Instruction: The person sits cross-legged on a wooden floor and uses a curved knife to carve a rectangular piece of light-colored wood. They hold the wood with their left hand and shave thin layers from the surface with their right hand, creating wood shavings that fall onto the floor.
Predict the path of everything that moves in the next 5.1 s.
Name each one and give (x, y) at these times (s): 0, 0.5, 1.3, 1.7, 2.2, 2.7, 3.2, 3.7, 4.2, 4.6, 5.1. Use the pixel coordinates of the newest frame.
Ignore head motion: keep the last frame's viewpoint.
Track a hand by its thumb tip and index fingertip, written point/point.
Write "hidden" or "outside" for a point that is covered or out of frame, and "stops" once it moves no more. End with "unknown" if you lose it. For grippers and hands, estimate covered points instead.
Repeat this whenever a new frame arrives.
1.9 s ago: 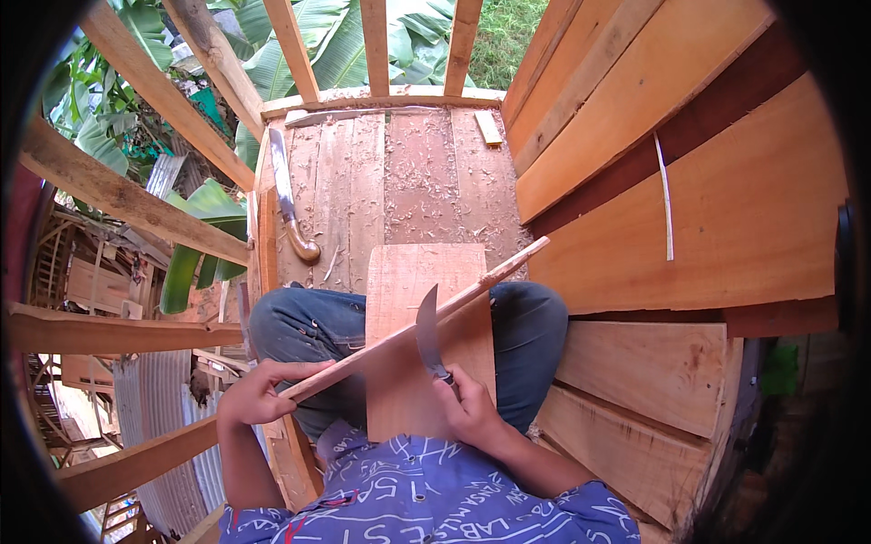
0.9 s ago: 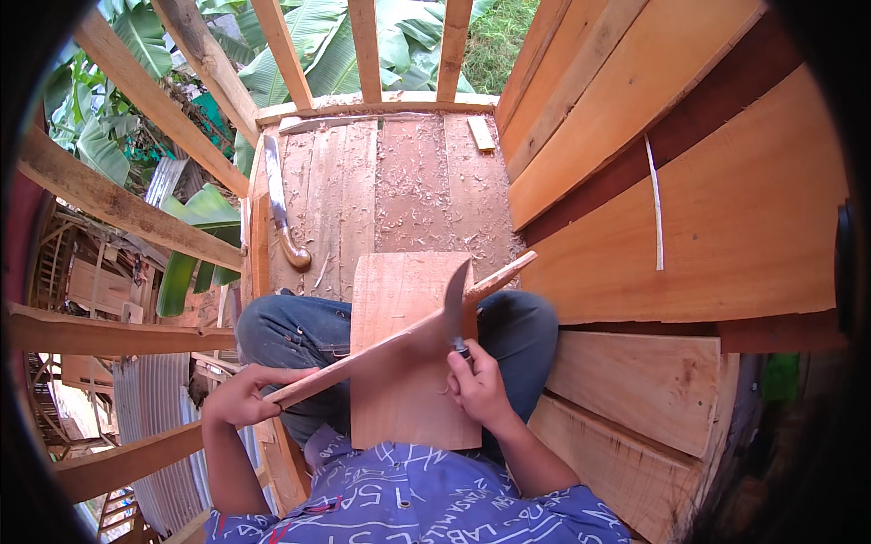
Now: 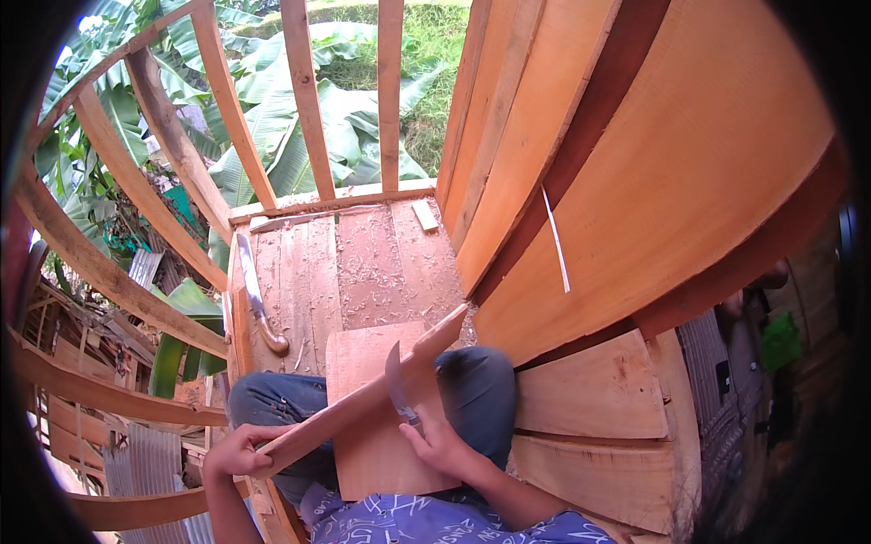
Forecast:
curved knife with dark blade: (399, 392) (402, 393) (411, 381) (403, 388) (371, 405) (399, 392) (382, 406) (423, 388) (384, 427) (402, 401) (393, 409)
left hand: (273, 466)/(296, 431) (272, 467)/(297, 430) (277, 467)/(300, 429) (274, 464)/(298, 428) (279, 465)/(298, 429) (281, 470)/(300, 432) (284, 476)/(299, 435) (275, 475)/(307, 439) stops
right hand: (405, 426)/(406, 420) (416, 422)/(417, 413) (414, 413)/(412, 406) (400, 418)/(398, 408) (385, 435)/(383, 426) (405, 422)/(402, 409) (400, 432)/(398, 425) (407, 429)/(409, 431) (397, 454)/(402, 446) (408, 436)/(410, 428) (396, 438)/(401, 432)

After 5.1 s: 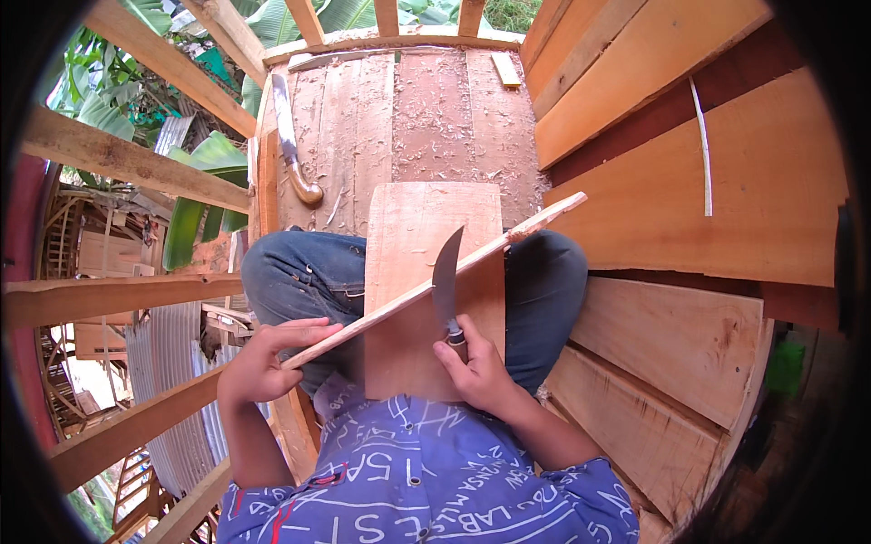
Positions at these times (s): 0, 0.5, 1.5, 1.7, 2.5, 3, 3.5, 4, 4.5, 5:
curved knife with dark blade: (445, 295) (464, 278) (480, 263) (480, 265) (447, 289) (463, 285) (502, 271) (453, 290) (407, 336) (474, 282)
right hand: (443, 333)/(449, 325) (447, 328)/(452, 317) (459, 312)/(465, 305) (461, 312)/(467, 308) (447, 327)/(453, 322) (450, 331)/(455, 322) (457, 328)/(463, 324) (456, 333)/(459, 328) (438, 358)/(440, 345) (462, 331)/(466, 324)

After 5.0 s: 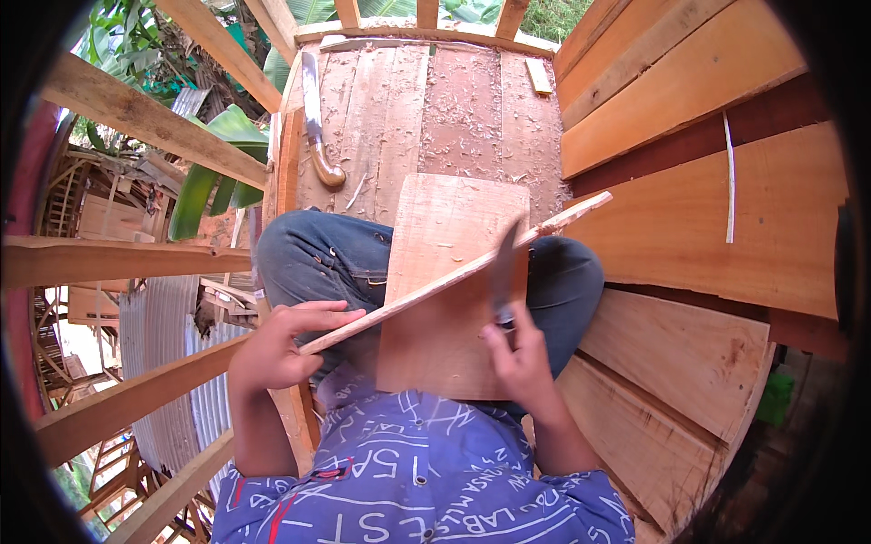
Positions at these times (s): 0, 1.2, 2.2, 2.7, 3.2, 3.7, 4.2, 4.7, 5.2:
long notched wooden plank: (456, 276) (454, 274) (451, 275) (446, 273) (450, 275) (449, 278) (418, 254) (432, 262) (437, 278)
curved knife with dark blade: (501, 282) (463, 290) (481, 284) (507, 269) (514, 268) (508, 268) (452, 293) (499, 241) (491, 247)
left hand: (306, 361)/(355, 320) (305, 359)/(348, 319) (303, 357)/(349, 319) (305, 357)/(347, 317) (306, 364)/(351, 323) (304, 361)/(345, 323) (298, 349)/(325, 309) (302, 362)/(333, 317) (302, 370)/(336, 329)
right hand: (484, 329)/(488, 323) (461, 336)/(464, 321) (463, 333)/(465, 321) (472, 323)/(474, 314) (481, 317)/(483, 306) (474, 317)/(478, 308) (454, 344)/(455, 334) (489, 296)/(486, 266) (495, 296)/(485, 270)

